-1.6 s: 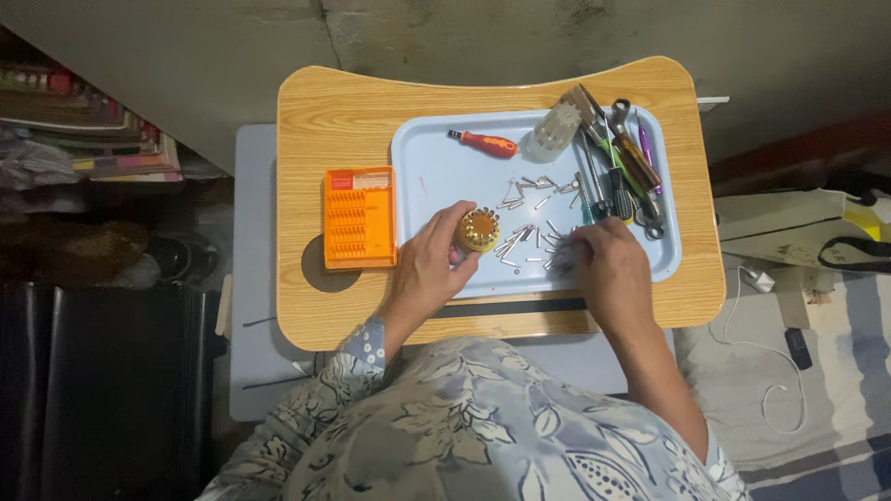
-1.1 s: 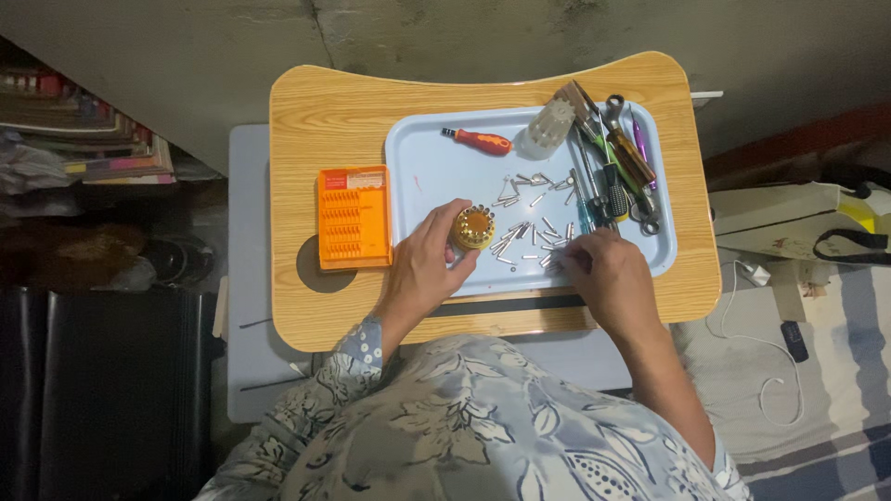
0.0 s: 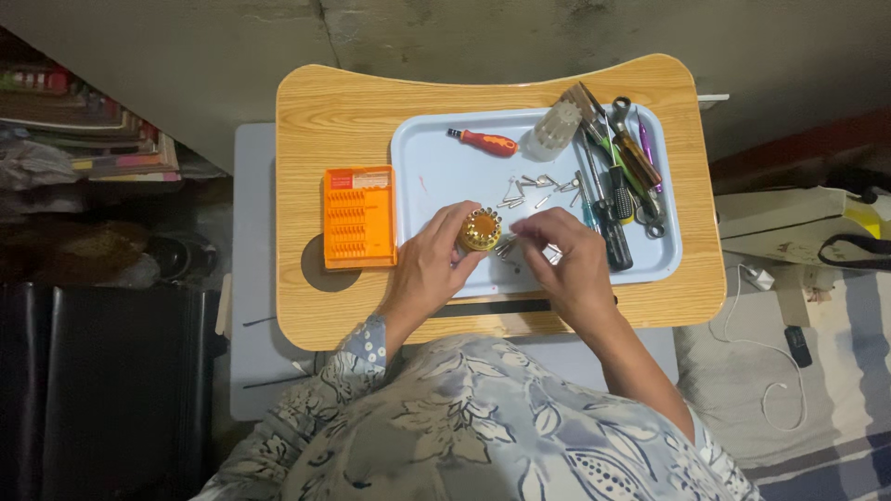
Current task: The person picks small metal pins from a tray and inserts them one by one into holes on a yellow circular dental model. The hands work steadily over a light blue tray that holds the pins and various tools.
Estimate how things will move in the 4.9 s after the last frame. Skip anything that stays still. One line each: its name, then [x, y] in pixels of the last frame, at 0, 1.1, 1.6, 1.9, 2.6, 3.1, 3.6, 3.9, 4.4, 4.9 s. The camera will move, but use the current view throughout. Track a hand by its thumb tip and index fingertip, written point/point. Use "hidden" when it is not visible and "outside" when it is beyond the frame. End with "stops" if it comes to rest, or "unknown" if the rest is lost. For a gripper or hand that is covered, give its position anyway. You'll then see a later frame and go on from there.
right hand: [527, 247]/[517, 227] [499, 242]/[505, 212] [497, 244]/[505, 216] [510, 246]/[520, 215] [575, 256]/[574, 239] [565, 245]/[570, 247] [549, 244]/[550, 221] [524, 244]/[511, 241] [509, 245]/[505, 235] [503, 246]/[508, 237]

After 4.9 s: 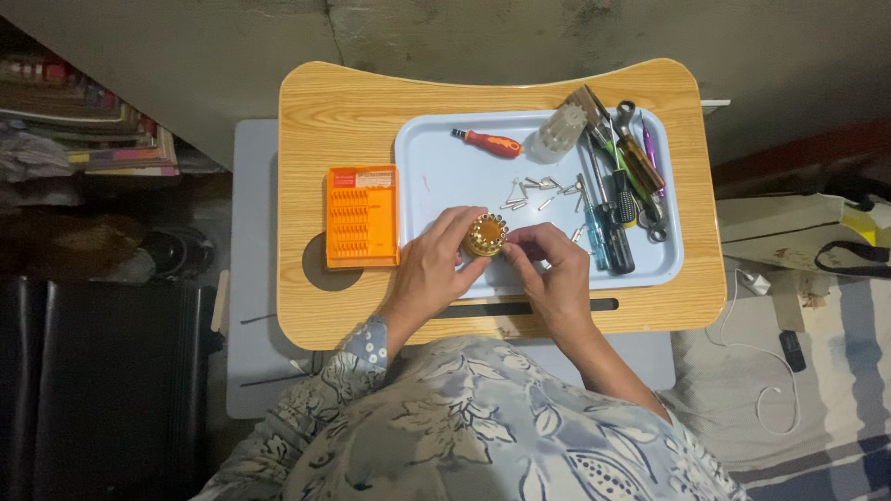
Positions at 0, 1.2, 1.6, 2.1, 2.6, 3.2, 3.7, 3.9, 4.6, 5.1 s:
small metal pin: hidden hidden hidden hidden hidden hidden hidden [528, 225] [507, 233] hidden
right hand: [506, 245]/[511, 237] [582, 269]/[580, 262] [549, 268]/[544, 252] [582, 253]/[585, 240] [543, 249]/[545, 229] [551, 212]/[546, 200] [550, 232]/[551, 217] [536, 235]/[538, 211] [511, 245]/[514, 213] [509, 245]/[513, 218]

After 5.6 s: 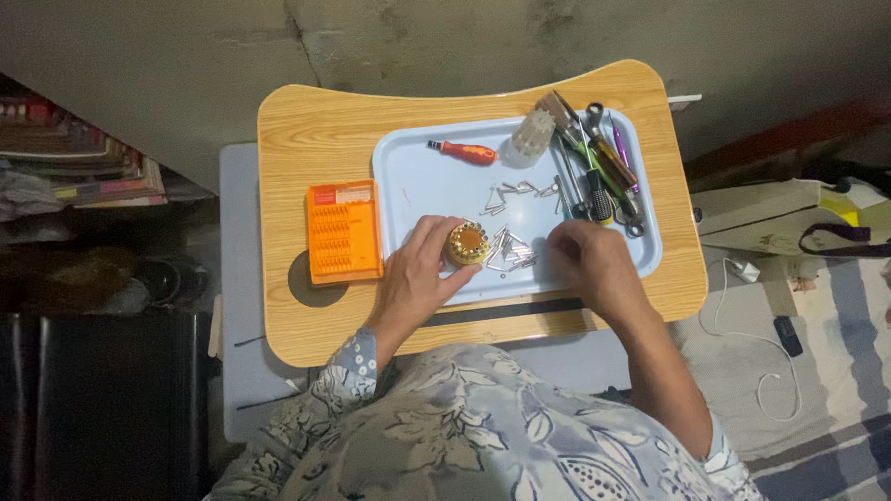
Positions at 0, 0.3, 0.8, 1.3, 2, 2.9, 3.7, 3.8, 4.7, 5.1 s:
small metal pin: hidden hidden hidden [506, 247] [487, 241] hidden hidden hidden hidden hidden
right hand: [553, 250]/[553, 242] [571, 252]/[566, 240] [571, 258]/[569, 254] [511, 255]/[513, 252] [493, 252]/[492, 236] [537, 258]/[541, 242] [511, 239]/[507, 231] [511, 239]/[509, 231] [500, 250]/[495, 238] [488, 256]/[492, 219]

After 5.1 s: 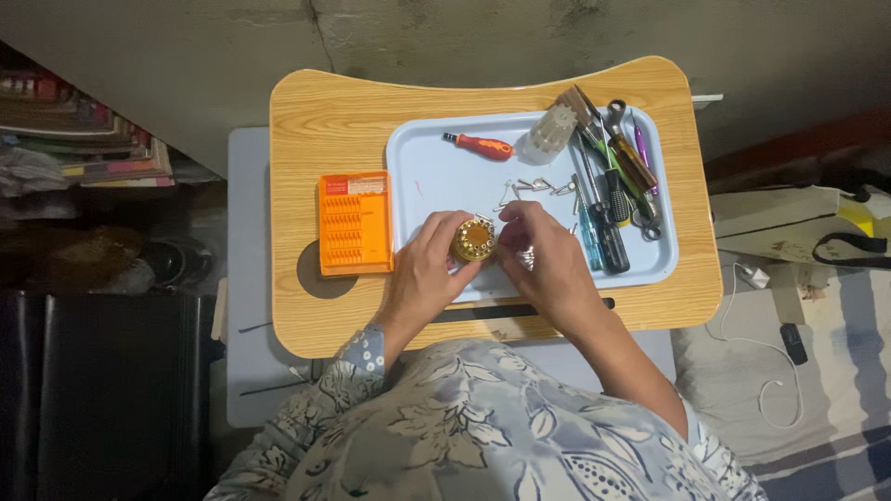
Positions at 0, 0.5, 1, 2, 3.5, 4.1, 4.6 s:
yellow round pin holder: [473, 239] [474, 241] [476, 239] [469, 241] [456, 238] stops
left hand: [479, 263]/[469, 215] [485, 263]/[472, 215] [480, 262]/[475, 211] [479, 265]/[462, 217] [465, 263]/[450, 216] stops
right hand: [499, 252]/[506, 215] [510, 255]/[516, 218] [496, 253]/[501, 246] [504, 231]/[507, 223] [489, 249]/[486, 230] [478, 250]/[484, 229] [477, 252]/[488, 227]

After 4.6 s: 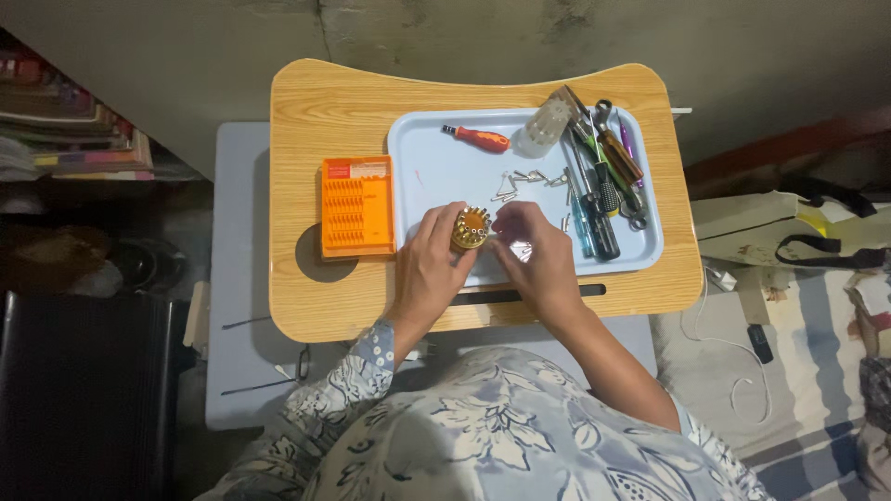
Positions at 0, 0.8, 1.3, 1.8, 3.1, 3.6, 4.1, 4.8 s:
left hand: [473, 252]/[463, 202] [490, 253]/[473, 208] [500, 249]/[477, 205] [497, 242]/[472, 200] [485, 244]/[463, 200] stops
right hand: [491, 243]/[503, 218] [548, 208]/[542, 197] [518, 203]/[515, 195] [520, 228]/[512, 222] [498, 225]/[501, 219] [491, 231]/[491, 228] [509, 229]/[508, 225] [495, 232]/[495, 228]

